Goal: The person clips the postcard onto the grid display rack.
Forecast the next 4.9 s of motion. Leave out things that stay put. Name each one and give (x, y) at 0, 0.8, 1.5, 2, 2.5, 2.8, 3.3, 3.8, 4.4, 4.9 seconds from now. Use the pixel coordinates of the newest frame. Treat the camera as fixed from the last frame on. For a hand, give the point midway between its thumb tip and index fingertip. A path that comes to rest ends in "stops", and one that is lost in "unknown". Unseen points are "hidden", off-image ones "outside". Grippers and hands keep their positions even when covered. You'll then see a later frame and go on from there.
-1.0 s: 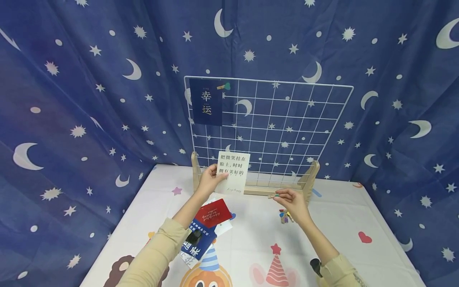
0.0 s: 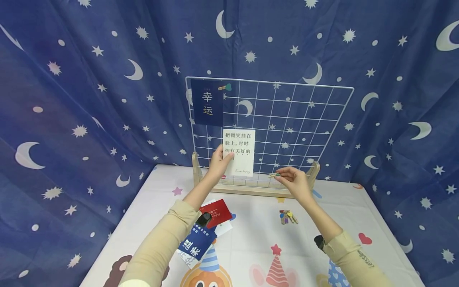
white postcard with black text: (238, 152) (251, 140) (255, 121) (258, 114) (258, 112) (259, 110) stops
wooden clip with green decoration: (275, 175) (277, 149) (281, 117) (286, 100) (285, 90) (284, 89) (281, 93) stops
left hand: (233, 150) (243, 139) (246, 120) (250, 116) (247, 113) (248, 111) stops
right hand: (275, 175) (279, 148) (283, 116) (289, 99) (289, 89) (289, 89) (286, 91) stops

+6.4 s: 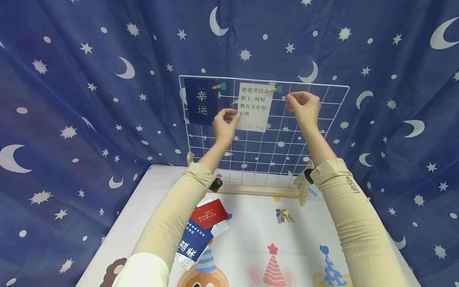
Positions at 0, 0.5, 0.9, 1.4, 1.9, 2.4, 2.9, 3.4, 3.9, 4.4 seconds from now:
blue postcard with white text: (194, 239) (194, 239) (194, 239) (194, 239) (194, 239) (194, 239) (194, 239) (194, 239) (194, 239) (186, 249)
left hand: (237, 113) (237, 117) (239, 125) (236, 136) (226, 147) (218, 159) (210, 175) (194, 190) (180, 217) (177, 229)
right hand: (287, 96) (288, 105) (287, 115) (288, 126) (287, 139) (286, 154) (286, 169) (292, 187) (293, 201) (291, 208)

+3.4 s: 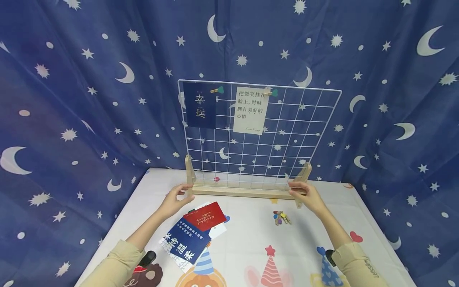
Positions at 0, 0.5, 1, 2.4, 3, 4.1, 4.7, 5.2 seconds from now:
blue postcard with white text: (186, 240) (186, 240) (186, 241) (185, 239) (184, 237) (185, 228) (191, 219) (198, 213)
left hand: (192, 192) (178, 219) (175, 231) (174, 237) (172, 235) (176, 224) (179, 211) (191, 212)
right hand: (289, 188) (290, 203) (288, 209) (286, 212) (286, 213) (288, 213) (285, 216) (285, 217)

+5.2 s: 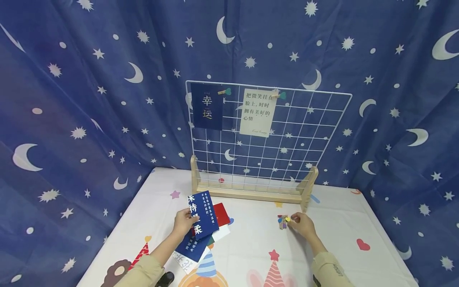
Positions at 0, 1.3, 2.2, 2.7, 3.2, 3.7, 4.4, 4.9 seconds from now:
blue postcard with white text: (203, 214) (217, 204) (220, 201) (224, 201) (225, 197) (226, 195) (227, 186) (230, 182)
wooden clip with yellow decoration: (288, 219) (289, 221) (291, 216) (290, 214) (287, 213) (284, 213) (280, 210) (277, 203)
left hand: (195, 213) (211, 204) (213, 199) (217, 198) (218, 196) (219, 195) (219, 186) (223, 182)
right hand: (290, 221) (289, 221) (291, 213) (289, 212) (286, 211) (285, 212) (280, 209) (277, 203)

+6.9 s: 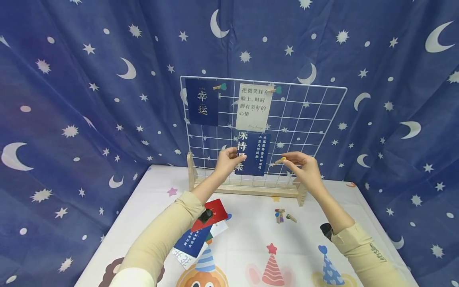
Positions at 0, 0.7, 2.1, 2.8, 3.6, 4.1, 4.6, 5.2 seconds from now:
blue postcard with white text: (252, 154) (259, 137) (285, 118) (293, 114) (300, 116) (303, 112) stops
wooden clip with yellow decoration: (280, 161) (290, 149) (321, 114) (328, 100) (331, 96) (331, 93) (330, 94) (335, 93)
left hand: (242, 153) (248, 137) (273, 116) (283, 115) (288, 116) (289, 112) (292, 112) (293, 113)
right hand: (283, 159) (292, 147) (324, 110) (333, 96) (337, 93) (334, 89) (334, 91) (338, 91)

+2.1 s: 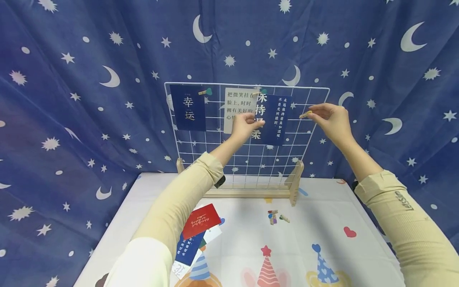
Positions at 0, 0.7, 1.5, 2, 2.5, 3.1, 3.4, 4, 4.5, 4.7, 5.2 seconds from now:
blue postcard with white text: (271, 120) (279, 116) (286, 117) (288, 113) stops
wooden clip with yellow decoration: (306, 115) (312, 101) (315, 97) (314, 94) (314, 95) (318, 94) (318, 95) (313, 95) stops
left hand: (259, 118) (269, 117) (275, 118) (276, 114) stops
right hand: (308, 111) (317, 96) (320, 93) (318, 90) (317, 92) (321, 91) (322, 93) (316, 94) stops

